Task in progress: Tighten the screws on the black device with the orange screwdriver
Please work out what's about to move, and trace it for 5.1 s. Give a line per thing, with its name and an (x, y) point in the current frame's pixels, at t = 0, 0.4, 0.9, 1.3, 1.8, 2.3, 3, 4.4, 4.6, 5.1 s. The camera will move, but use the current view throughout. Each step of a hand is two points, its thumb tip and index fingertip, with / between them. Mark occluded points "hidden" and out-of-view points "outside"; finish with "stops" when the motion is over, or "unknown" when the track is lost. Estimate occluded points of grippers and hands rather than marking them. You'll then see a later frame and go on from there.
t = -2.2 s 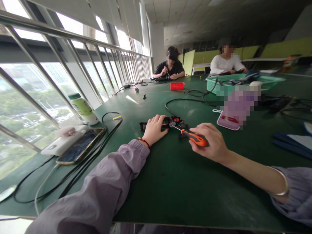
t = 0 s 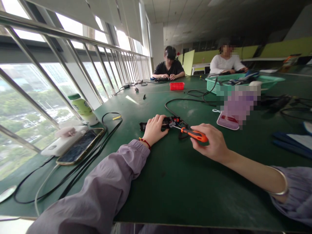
right hand: (192, 139)/(190, 131) (192, 139)/(190, 130) (192, 139)/(190, 132) (191, 142)/(189, 137) (190, 143)/(189, 138) (191, 142)/(188, 134) (191, 140)/(190, 132) (193, 141)/(191, 134) stops

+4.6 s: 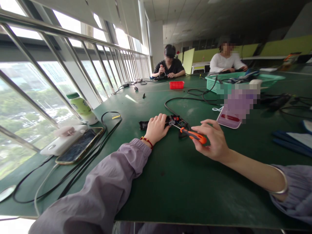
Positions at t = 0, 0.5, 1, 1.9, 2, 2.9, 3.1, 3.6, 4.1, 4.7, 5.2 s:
orange and black screwdriver: (192, 135) (191, 133) (191, 136) (192, 136) (192, 134) (191, 133) (192, 137) (192, 133) (195, 140) (196, 137) (196, 135)
right hand: (193, 139)/(192, 131) (193, 140)/(193, 132) (192, 140)/(192, 131) (191, 140)/(190, 133) (192, 139)/(192, 131) (193, 139)/(192, 131) (191, 140)/(190, 133) (192, 140)/(191, 130) (193, 142)/(187, 139) (195, 138)/(189, 136) (194, 136)/(191, 130)

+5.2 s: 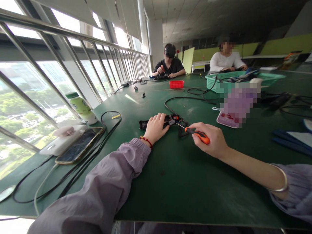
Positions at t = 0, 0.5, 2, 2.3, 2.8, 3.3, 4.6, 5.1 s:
orange and black screwdriver: (196, 134) (196, 130) (195, 129) (196, 129) (195, 127) (195, 131) (195, 131) (195, 128)
right hand: (193, 135)/(191, 130) (195, 134)/(196, 124) (194, 133)/(194, 124) (194, 133)/(194, 124) (195, 133)/(196, 121) (193, 134)/(192, 126) (193, 134)/(192, 126) (194, 134)/(194, 123)

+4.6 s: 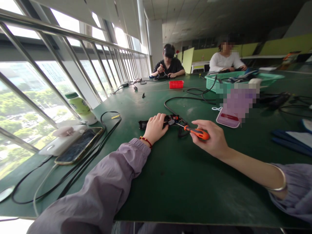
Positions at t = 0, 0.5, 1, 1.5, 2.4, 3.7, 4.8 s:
orange and black screwdriver: (195, 131) (195, 128) (195, 135) (193, 135) (187, 147) stops
black corded device: (164, 121) (164, 121) (164, 121) (163, 122) (117, 118) (166, 118) (165, 119)
left hand: (167, 125)/(166, 117) (167, 125)/(166, 117) (167, 125)/(166, 118) (167, 125)/(165, 117) (122, 118)/(114, 118) (166, 123)/(166, 115) (129, 121)/(131, 119)
right hand: (193, 134)/(192, 126) (194, 134)/(194, 123) (192, 136)/(190, 128) (189, 140)/(186, 135) (187, 153)/(181, 151) (186, 151)/(181, 148) (186, 152)/(180, 148)

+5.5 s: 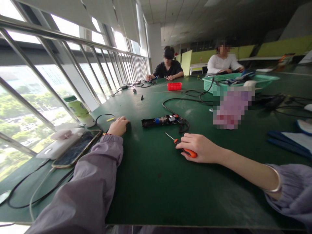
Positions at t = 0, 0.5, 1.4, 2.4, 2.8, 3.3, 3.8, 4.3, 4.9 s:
orange and black screwdriver: (184, 148) (185, 144) (190, 133) (191, 134) (190, 135) (189, 139) (187, 142) stops
left hand: (124, 126)/(131, 123) (147, 130)/(150, 132) (130, 129)/(131, 129) (147, 128)/(150, 130) (155, 129)/(157, 129) (163, 133)/(165, 133) (163, 122)/(166, 122) (164, 121)/(167, 121) (159, 133)/(163, 134)
right hand: (184, 154)/(178, 151) (183, 149)/(179, 146) (187, 138)/(186, 135) (188, 136)/(186, 136) (187, 139)/(185, 139) (186, 144)/(183, 143) (185, 147)/(182, 145) stops

